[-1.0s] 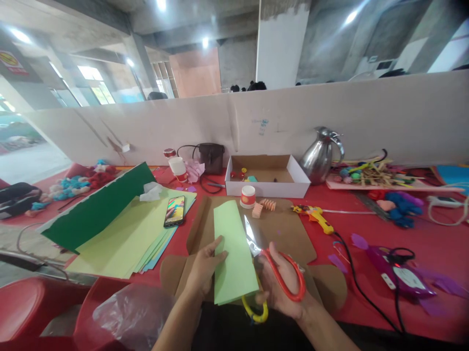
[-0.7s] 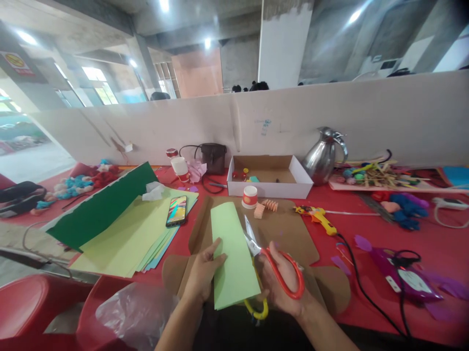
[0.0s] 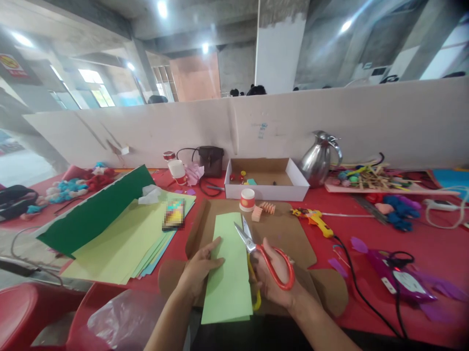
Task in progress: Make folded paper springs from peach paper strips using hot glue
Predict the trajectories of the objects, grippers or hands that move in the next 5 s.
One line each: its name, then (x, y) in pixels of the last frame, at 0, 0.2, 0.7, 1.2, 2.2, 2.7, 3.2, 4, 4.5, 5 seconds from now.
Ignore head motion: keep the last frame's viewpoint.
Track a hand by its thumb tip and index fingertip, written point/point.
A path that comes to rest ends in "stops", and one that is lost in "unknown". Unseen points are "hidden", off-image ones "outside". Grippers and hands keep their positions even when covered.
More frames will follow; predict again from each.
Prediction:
folded light green paper: (229, 268) (225, 269) (223, 262) (226, 261) (223, 267) (228, 248) (226, 239) (224, 220) (224, 220) (223, 225)
scissors with red and yellow handles: (259, 259) (259, 259) (271, 282) (282, 287) (264, 271) (284, 253) (268, 259) (283, 306) (285, 310) (268, 285)
left hand: (227, 260)/(221, 239) (216, 246)/(215, 237) (214, 246)/(210, 234) (215, 242)/(211, 233) (215, 244)/(210, 227) (226, 230)/(220, 227) (229, 251)/(224, 237) (230, 239)/(224, 230) (231, 239)/(224, 230) (235, 243)/(226, 231)
right hand: (262, 240)/(249, 255) (263, 241)/(247, 255) (275, 255)/(253, 273) (288, 261)/(264, 276) (269, 250)/(249, 265) (282, 244)/(268, 244) (258, 252)/(255, 252) (286, 283)/(263, 295) (290, 286)/(266, 298) (273, 264)/(253, 277)

